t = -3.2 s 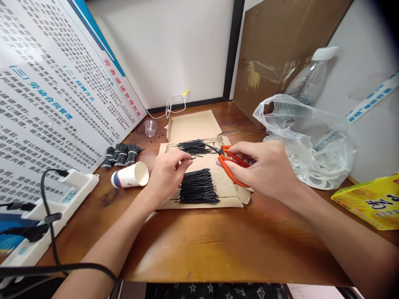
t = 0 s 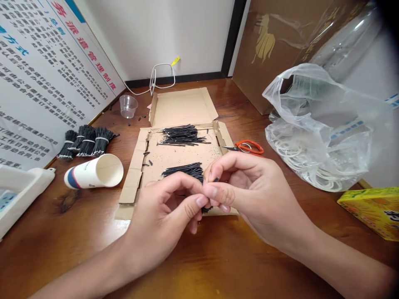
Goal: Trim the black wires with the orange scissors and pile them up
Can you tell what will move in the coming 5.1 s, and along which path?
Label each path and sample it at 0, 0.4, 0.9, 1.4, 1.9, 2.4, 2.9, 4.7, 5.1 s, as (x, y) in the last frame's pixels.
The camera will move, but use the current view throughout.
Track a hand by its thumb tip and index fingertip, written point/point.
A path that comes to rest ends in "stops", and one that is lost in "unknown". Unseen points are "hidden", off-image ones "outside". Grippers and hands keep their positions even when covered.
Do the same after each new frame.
bunch of black wires: (181, 135) (181, 135) (181, 135) (184, 136) (188, 134) (191, 126) (189, 117) hidden (276, 116)
left hand: (207, 195)/(209, 202) (201, 187)/(201, 192) (171, 146)/(175, 151) (173, 144)/(181, 126) (175, 140)/(181, 130) (180, 131)/(185, 127) (179, 126)/(182, 123) unknown
right hand: (200, 197)/(216, 185) (203, 184)/(221, 179) (240, 132)/(253, 136) (251, 125)/(263, 129) (251, 123)/(263, 128) (253, 122)/(265, 127) (258, 118)/(270, 125) (293, 96)/(302, 106) (292, 96)/(301, 107)

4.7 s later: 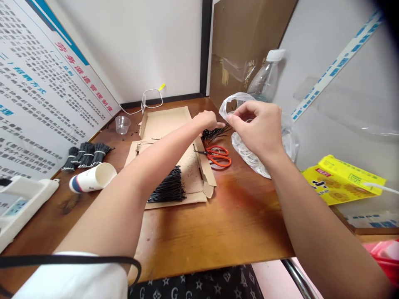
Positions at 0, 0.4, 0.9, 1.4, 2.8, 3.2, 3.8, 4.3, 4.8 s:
few loose black wires: (150, 143) (150, 143) (178, 140) (179, 140) (176, 141) (176, 137) (183, 143) (169, 139) (172, 141)
right hand: (230, 117)/(233, 123) (230, 117)/(234, 124) (227, 119)/(231, 126) (226, 121)/(229, 128) (223, 124)/(227, 131) (223, 124)/(227, 132) (221, 126)/(226, 133) (220, 127)/(225, 134) (219, 129)/(224, 135)

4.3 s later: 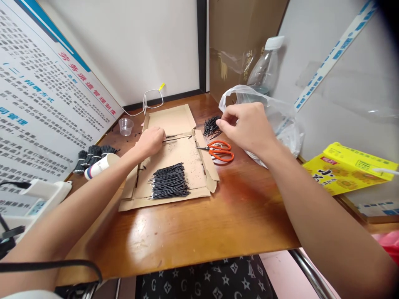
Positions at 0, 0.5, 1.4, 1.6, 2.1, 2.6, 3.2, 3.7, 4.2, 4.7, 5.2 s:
few loose black wires: (170, 137) (173, 139) (200, 109) (208, 101) (210, 118) hidden hidden hidden hidden hidden hidden
single black wire: hidden hidden hidden hidden hidden hidden hidden (176, 167) (175, 171) (177, 158) (173, 170)
right hand: (220, 122)/(224, 129) (218, 124)/(224, 130) (218, 120)/(224, 127) (221, 114)/(225, 122) (222, 115)/(225, 123) (206, 135)/(210, 143) (184, 168)/(187, 172) (185, 167)/(184, 170) (180, 170)/(175, 173) (186, 155)/(187, 153) (173, 175)/(174, 170)

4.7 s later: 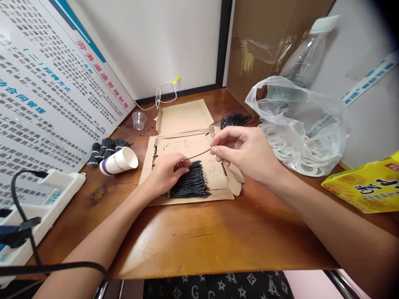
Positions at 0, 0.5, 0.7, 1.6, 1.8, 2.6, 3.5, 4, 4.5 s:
orange scissors: (242, 148) (242, 148) (242, 148) (242, 148) (237, 150) (218, 164) stops
single black wire: (198, 154) (197, 167) (196, 164) (188, 154) (185, 154) (185, 156) (186, 158) stops
left hand: (187, 168)/(189, 167) (201, 170)/(202, 173) (200, 170)/(203, 176) (193, 160)/(194, 158) (190, 156)/(192, 158) (189, 157)/(189, 163) (188, 160)/(192, 164) stops
right hand: (212, 151)/(214, 150) (199, 173)/(200, 168) (197, 173)/(201, 167) (236, 139)/(232, 139) (246, 151)/(243, 153) (213, 164)/(223, 169) stops

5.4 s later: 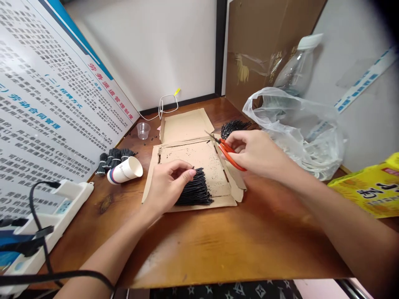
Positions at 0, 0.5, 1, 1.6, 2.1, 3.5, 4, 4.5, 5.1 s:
orange scissors: (226, 149) (237, 162) (239, 162) (234, 159) (231, 157) (218, 171) (213, 179) (214, 177) (226, 152)
single black wire: (193, 169) (232, 120) hidden hidden hidden hidden hidden hidden hidden
left hand: (195, 170)/(193, 175) (230, 123)/(228, 127) unknown
right hand: (218, 157)/(225, 157) (240, 164)/(244, 165) (239, 164)/(243, 165) (234, 162)/(242, 162) (234, 159)/(240, 160) (209, 175)/(216, 177) (210, 180)/(220, 186) (209, 178)/(224, 182) (208, 157)/(221, 154)

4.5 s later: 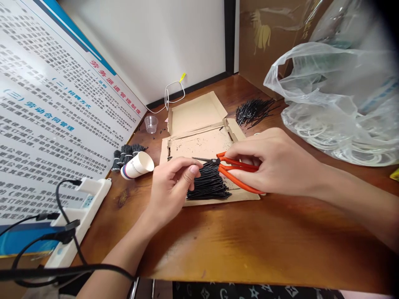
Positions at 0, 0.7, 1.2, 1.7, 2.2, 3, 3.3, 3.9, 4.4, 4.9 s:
orange scissors: (229, 168) (243, 137) (284, 95) (285, 91) (237, 157) (228, 168) stops
single black wire: hidden hidden hidden (204, 165) (198, 157) (191, 158) stops
left hand: (199, 165)/(203, 169) (206, 162)/(199, 162) (252, 98)/(250, 97) (202, 164)/(204, 165) (197, 162)/(196, 164) (191, 162)/(195, 162) (193, 162)/(196, 163) (191, 162)/(197, 166) (191, 163)/(197, 167) (195, 162)/(196, 165)
right hand: (223, 169)/(242, 173) (221, 145)/(237, 140) (259, 94)/(278, 99) (255, 95)/(281, 102) (219, 162)/(235, 161) (223, 167)/(233, 176) (222, 170)/(233, 181) (227, 167)/(237, 178) (226, 170)/(237, 179) (224, 169)/(235, 178)

